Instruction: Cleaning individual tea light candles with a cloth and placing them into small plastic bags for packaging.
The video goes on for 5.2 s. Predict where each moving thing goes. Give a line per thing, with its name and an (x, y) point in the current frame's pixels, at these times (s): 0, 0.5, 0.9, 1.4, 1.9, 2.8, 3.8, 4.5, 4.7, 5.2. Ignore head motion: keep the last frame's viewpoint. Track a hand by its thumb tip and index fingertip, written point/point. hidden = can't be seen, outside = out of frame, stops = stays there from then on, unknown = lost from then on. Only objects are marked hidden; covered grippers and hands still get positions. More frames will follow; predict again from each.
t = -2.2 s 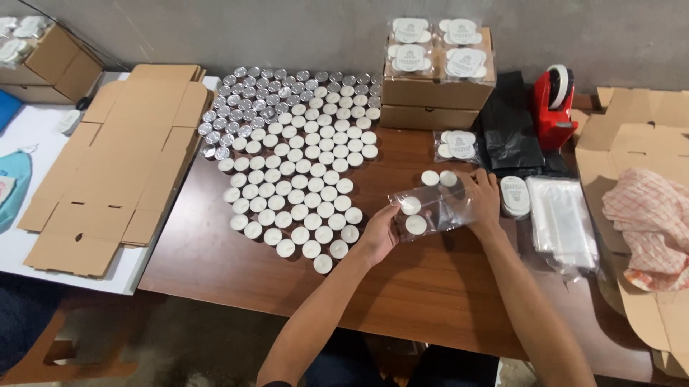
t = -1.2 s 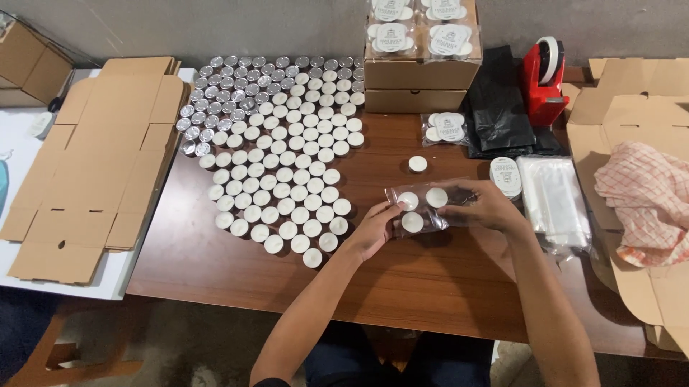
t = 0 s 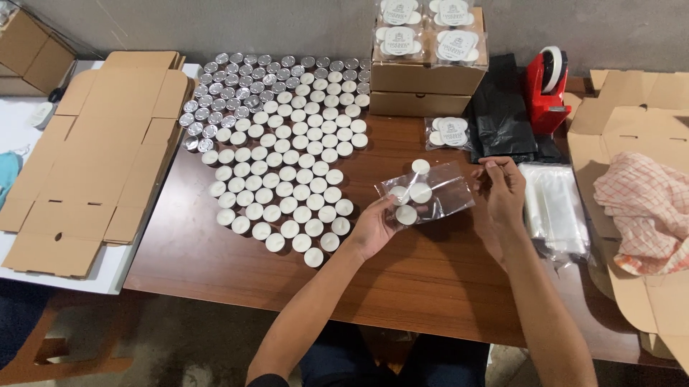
white tea light candle: (420, 192) (415, 198) (422, 201) (427, 210) (432, 218) (429, 214) (431, 212) (442, 209) stops
white tea light candle: (420, 167) (422, 170) (475, 181) (460, 195) (436, 197) (422, 194) (439, 196) (448, 196) stops
left hand: (398, 191)/(407, 188) (390, 193)/(397, 191) (393, 198)/(399, 197) (398, 196)/(403, 198) (402, 201)/(408, 201) (401, 199)/(406, 197) (409, 197)/(411, 181) (417, 194)/(425, 183) stops
right hand: (484, 165)/(476, 163) (423, 185)/(427, 171) (466, 193)/(474, 169) (459, 211)/(457, 183) (452, 209)/(446, 185) (468, 183)/(441, 190) (446, 185)/(445, 183) (452, 180)/(450, 180) (476, 172)/(467, 174) (496, 190)/(519, 182)

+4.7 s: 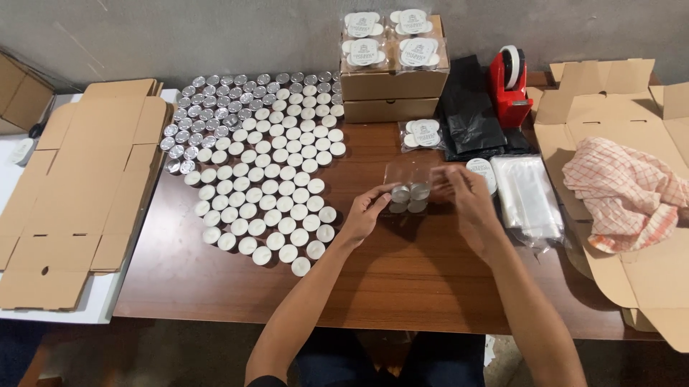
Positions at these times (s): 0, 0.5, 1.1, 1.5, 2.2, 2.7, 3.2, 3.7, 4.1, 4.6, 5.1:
white printed label card: (482, 173) (480, 172) (483, 170) (479, 176) (478, 175) (440, 143) (422, 162) (411, 185) (409, 194) (408, 199) (407, 202)
left hand: (390, 194)/(400, 184) (391, 196)/(402, 185) (390, 196)/(400, 185) (390, 197)/(402, 187) (389, 197)/(400, 188) (394, 197)/(404, 193) (392, 198)/(401, 192) (393, 198)/(401, 189) (395, 203)/(403, 191) (398, 204)/(406, 192) (399, 208)/(406, 194)
right hand: (447, 169)/(439, 171) (470, 184)/(492, 175) (493, 170)/(494, 166) (492, 177)/(494, 175) (495, 170)/(498, 167) (449, 144)/(455, 120) (433, 162)/(431, 149) (419, 175)/(421, 171) (417, 187)/(429, 185) (421, 191)/(426, 188) (421, 198)/(426, 194)

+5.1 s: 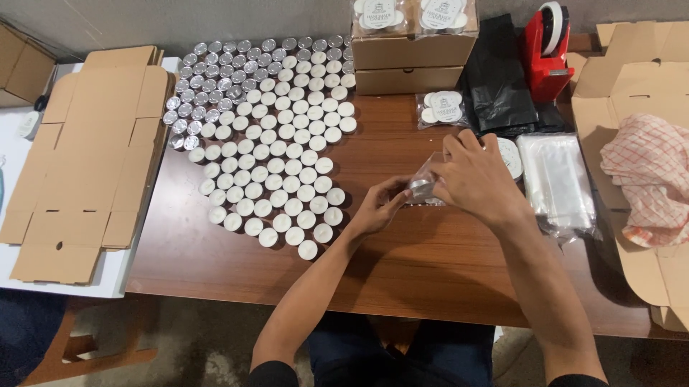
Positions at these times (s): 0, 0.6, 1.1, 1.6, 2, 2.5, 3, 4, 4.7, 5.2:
clear plastic bag with tea lights: (423, 183) (425, 184) (425, 187) (426, 189) (424, 189) (427, 182) (431, 190) (424, 199) (422, 194) (430, 186)
white printed label card: (422, 187) (426, 191) (424, 192) (424, 193) (423, 192) (427, 191) (431, 194) (423, 204) stops
left hand: (413, 192)/(421, 177) (412, 192)/(421, 179) (412, 194)/(421, 179) (412, 194)/(421, 180) (411, 193)/(420, 181) (407, 188)/(417, 177) (407, 185)/(413, 177) (393, 176)/(398, 187) (403, 186)/(402, 184) (395, 181)/(396, 195)
right hand: (438, 183)/(443, 178) (446, 180)/(450, 179) (446, 186)/(444, 188) (442, 188)/(436, 188) (433, 188)/(434, 187) (448, 188)/(449, 166) (449, 180)/(447, 178) (442, 191)/(439, 188) (449, 187)/(446, 185) (453, 182)/(453, 189)

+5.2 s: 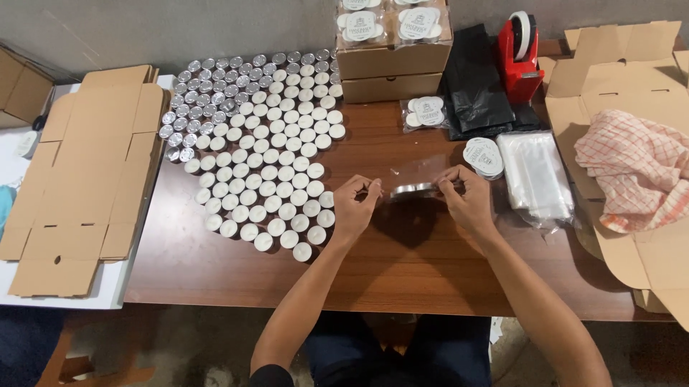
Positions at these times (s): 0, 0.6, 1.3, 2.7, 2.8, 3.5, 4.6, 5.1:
white printed label card: (409, 199) (411, 199) hidden hidden hidden (412, 191) stops
left hand: (380, 181)/(381, 195) (387, 186)/(388, 189) (390, 192)/(394, 193) (399, 197)/(400, 173) (395, 193)/(399, 179) (400, 190)/(396, 189) (403, 195)/(397, 177) (394, 186)/(396, 180)
right hand: (435, 180)/(435, 186) (441, 181)/(442, 187) (440, 183)/(444, 188) (431, 186)/(432, 181) (432, 182)/(434, 178) (432, 173)/(431, 170) (411, 188)/(415, 179) (414, 190)/(419, 179)

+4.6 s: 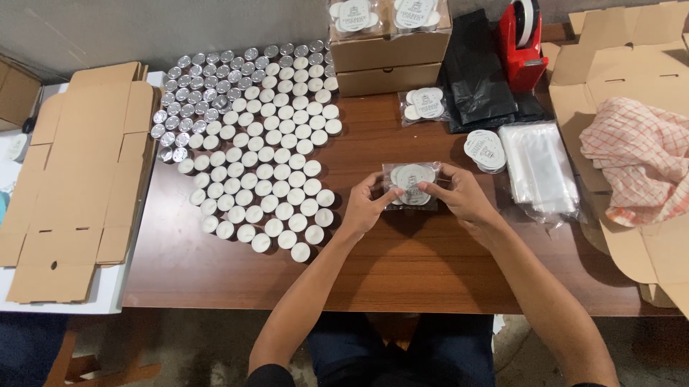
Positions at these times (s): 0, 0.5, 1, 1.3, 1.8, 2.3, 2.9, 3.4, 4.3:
left hand: (403, 192)/(397, 173) (393, 183)/(395, 176) (385, 179)/(384, 167) (393, 188)/(392, 176) (380, 176)/(376, 167) (379, 175)/(380, 179) (410, 194)/(398, 170) (406, 188)/(401, 183) (404, 187)/(400, 181)
right hand: (411, 186)/(415, 176) (414, 187)/(419, 175) (419, 183)/(425, 173) (416, 184)/(423, 175) (416, 187)/(422, 176) (418, 189)/(421, 175) (416, 187)/(421, 174) (417, 188)/(425, 179) (535, 49)/(534, 53)

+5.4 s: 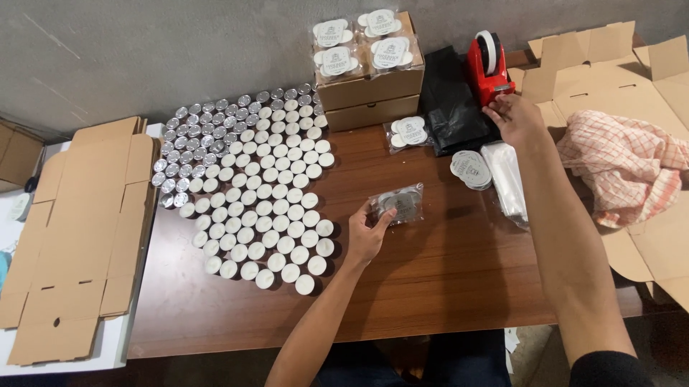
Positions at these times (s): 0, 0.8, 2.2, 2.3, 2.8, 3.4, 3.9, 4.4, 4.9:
clear plastic bag with tea lights: (396, 205) (418, 224) (422, 225) (419, 226) (420, 221) (425, 160) (410, 125) (402, 128) (403, 128)
white printed label card: (399, 204) hidden hidden hidden hidden (427, 157) (412, 123) (402, 126) (404, 126)
left hand: (396, 210)/(390, 202) (408, 229)/(414, 225) (408, 227)/(413, 221) (407, 229)/(413, 223) (405, 225)/(408, 216) (382, 205)/(390, 200) (392, 213)/(400, 214) (393, 213)/(400, 217) (390, 212)/(399, 220)
right hand: (502, 94)/(498, 97) (434, 202)/(420, 208) (430, 201)/(417, 187) (434, 205)/(417, 195) (437, 216)/(409, 205) (436, 155)/(444, 139) (421, 120)/(435, 107) (400, 138)/(412, 124) (399, 194)/(408, 181)

